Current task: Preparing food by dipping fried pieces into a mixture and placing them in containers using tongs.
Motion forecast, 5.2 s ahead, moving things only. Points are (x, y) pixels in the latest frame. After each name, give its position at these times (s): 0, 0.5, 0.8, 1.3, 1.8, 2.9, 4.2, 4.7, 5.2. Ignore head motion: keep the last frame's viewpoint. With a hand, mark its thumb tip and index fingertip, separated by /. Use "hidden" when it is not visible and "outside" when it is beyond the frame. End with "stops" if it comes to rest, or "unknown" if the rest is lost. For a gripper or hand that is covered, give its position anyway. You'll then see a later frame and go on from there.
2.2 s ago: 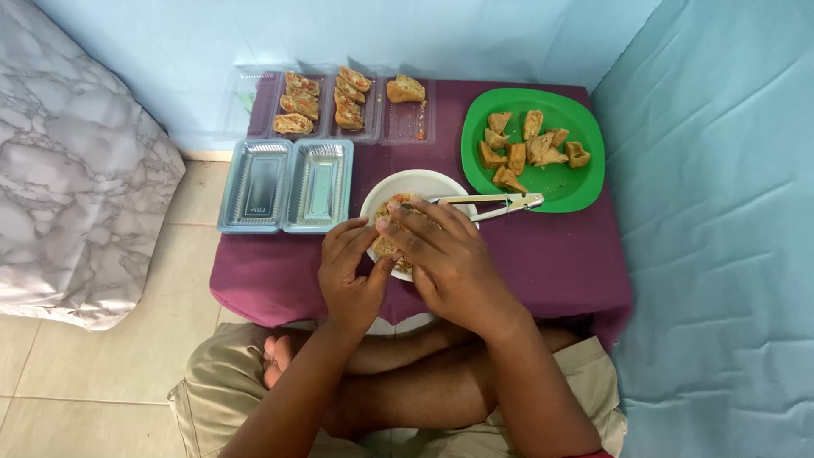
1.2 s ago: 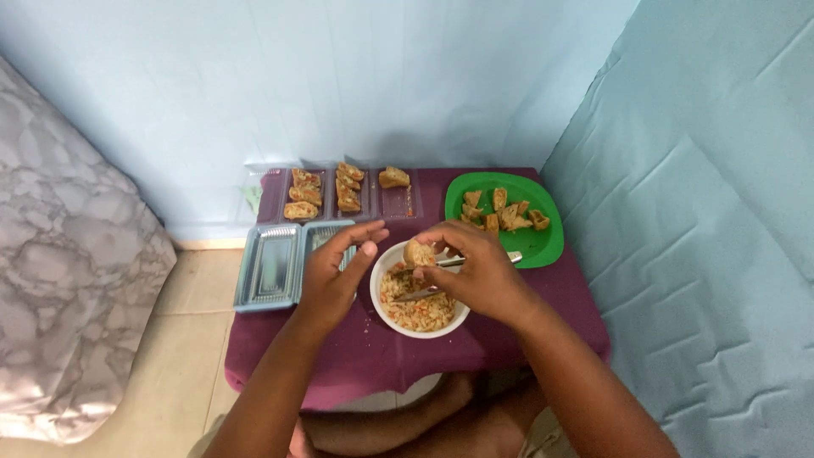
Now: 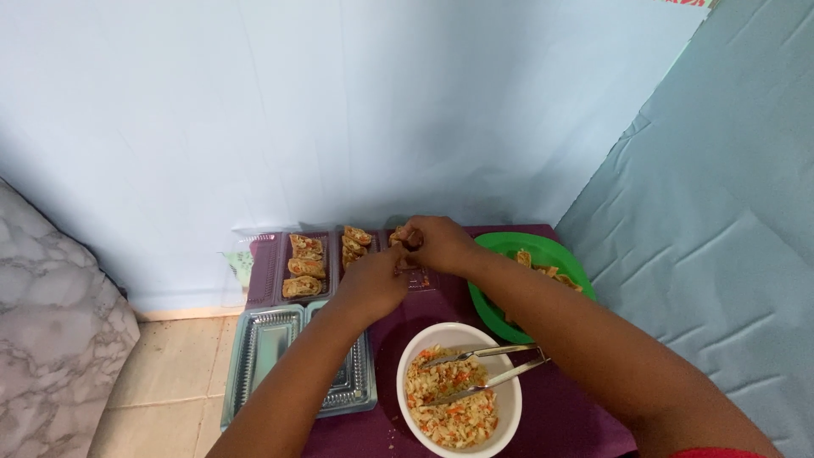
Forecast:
stuffed fried tofu piece: (403, 242) (407, 264) stops
metal tongs: (486, 369) (486, 369) (486, 369) (486, 369) (507, 383) (535, 394) (557, 440) (539, 390) (524, 428)
white bowl of vegetable filling: (458, 389) (458, 389) (458, 389) (458, 389) (462, 419) (461, 427) (452, 420) stops
left hand: (402, 273)/(402, 260) (457, 425)/(438, 342) outside/(445, 426) outside/(439, 408) outside/(448, 410) outside/(421, 398) outside/(421, 404) outside/(424, 405) outside/(427, 407)
right hand: (404, 258)/(404, 239) (517, 392)/(522, 343) (579, 448)/(660, 390) (574, 394)/(590, 346) (557, 403)/(552, 353) (531, 443)/(542, 391) outside/(575, 447) (539, 426)/(562, 400) outside/(542, 448)

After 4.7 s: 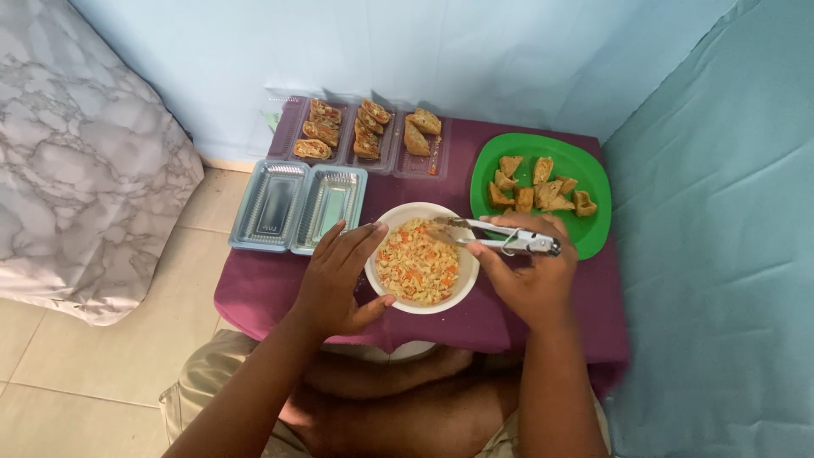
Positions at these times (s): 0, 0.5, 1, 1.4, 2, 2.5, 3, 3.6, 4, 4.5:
metal tongs: (493, 238) (471, 263) (451, 268) (451, 252) (487, 275) (493, 259) (476, 236) (486, 230) (494, 253) (467, 251)
right hand: (468, 246)/(492, 228) (450, 270)/(461, 256) (434, 277)/(447, 260) (437, 262)/(449, 242) (467, 287)/(478, 269) (476, 275)/(490, 256) (454, 244)/(480, 226) (463, 240)/(488, 223) (466, 255)/(497, 243) (446, 245)/(475, 244)

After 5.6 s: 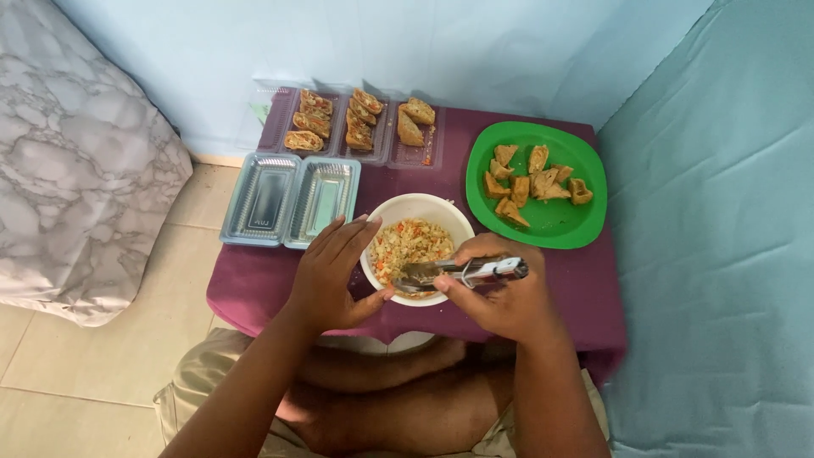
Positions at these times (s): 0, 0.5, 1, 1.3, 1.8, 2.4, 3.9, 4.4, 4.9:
metal tongs: (460, 274) (440, 273) (446, 264) (476, 227) (469, 249) (489, 247) (480, 252) (472, 259) (463, 258)
right hand: (436, 274)/(456, 267) (421, 271)/(440, 262) (425, 268)/(446, 259) (458, 220)/(483, 225) (450, 254)/(462, 241) (465, 252)/(481, 240) (468, 261)/(472, 243) (457, 260)/(467, 250) (441, 255)/(457, 253)

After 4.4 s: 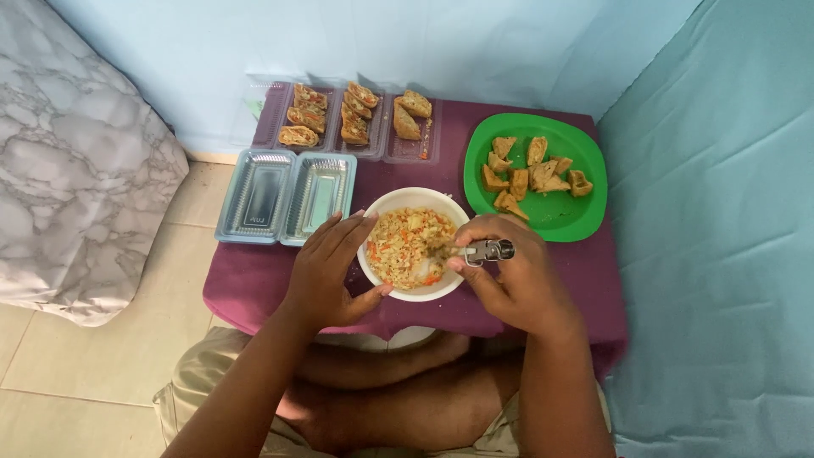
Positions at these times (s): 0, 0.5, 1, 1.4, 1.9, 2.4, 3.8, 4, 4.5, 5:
metal tongs: (468, 253) (458, 252) (474, 230) (455, 217) (447, 231) (461, 257) (445, 261) (468, 260) (462, 245) (474, 244)
right hand: (453, 255)/(462, 244) (436, 249)/(453, 247) (459, 234)/(475, 221) (447, 219)/(460, 203) (435, 245)/(449, 225) (443, 262)/(454, 252) (430, 273)/(436, 260) (454, 261)/(462, 254) (449, 250)/(456, 241) (451, 255)/(466, 237)

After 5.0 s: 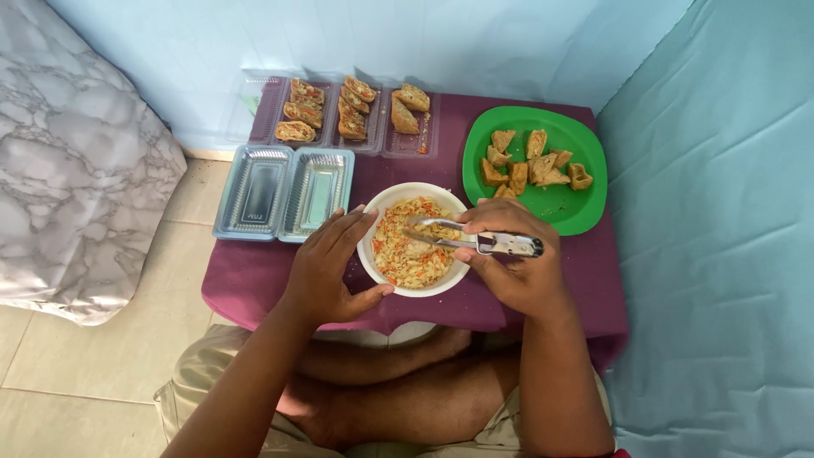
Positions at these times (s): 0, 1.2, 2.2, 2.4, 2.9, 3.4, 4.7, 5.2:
metal tongs: (472, 238) (491, 242) (451, 236) (493, 236) (462, 232) (490, 257) (466, 262) (441, 257)
right hand: (449, 249)/(464, 231) (459, 243)/(487, 231) (440, 242)/(451, 233) (466, 234)/(491, 228) (439, 233)/(461, 226) (471, 271)/(486, 255) (456, 272)/(460, 262) (426, 271)/(439, 253)

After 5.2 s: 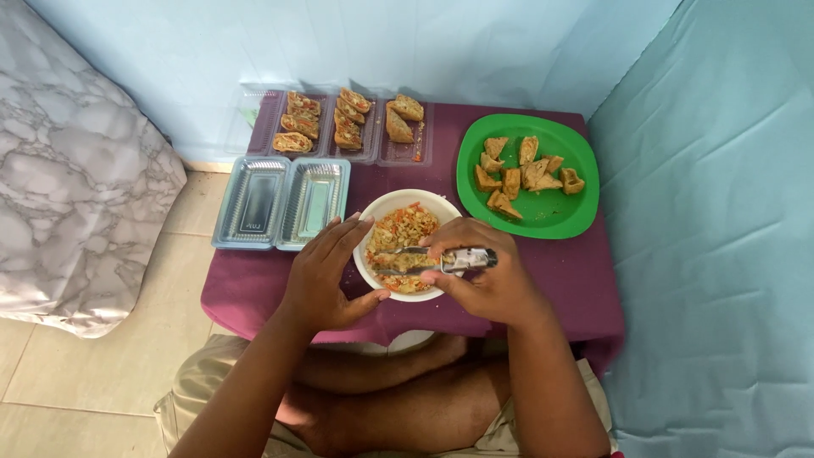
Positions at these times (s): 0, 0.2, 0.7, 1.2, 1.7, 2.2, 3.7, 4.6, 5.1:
metal tongs: (435, 261) (454, 245) (472, 233) (481, 232) (458, 218) (457, 231) (467, 228) (470, 236) (465, 252)
left hand: (395, 296)/(374, 222) (393, 297)/(374, 220) (391, 291)/(370, 215) (403, 309)/(376, 235) (404, 313)/(366, 206) (371, 273)/(350, 238) (362, 230)/(379, 201) (366, 235)/(381, 203) (367, 234)/(386, 204)
right hand: (420, 274)/(433, 256) (435, 254)/(451, 242) (453, 236)/(475, 229) (457, 236)/(480, 227) (447, 223)/(464, 211) (445, 252)/(453, 222) (450, 240)/(462, 223) (457, 255)/(468, 231) (447, 271)/(460, 249)

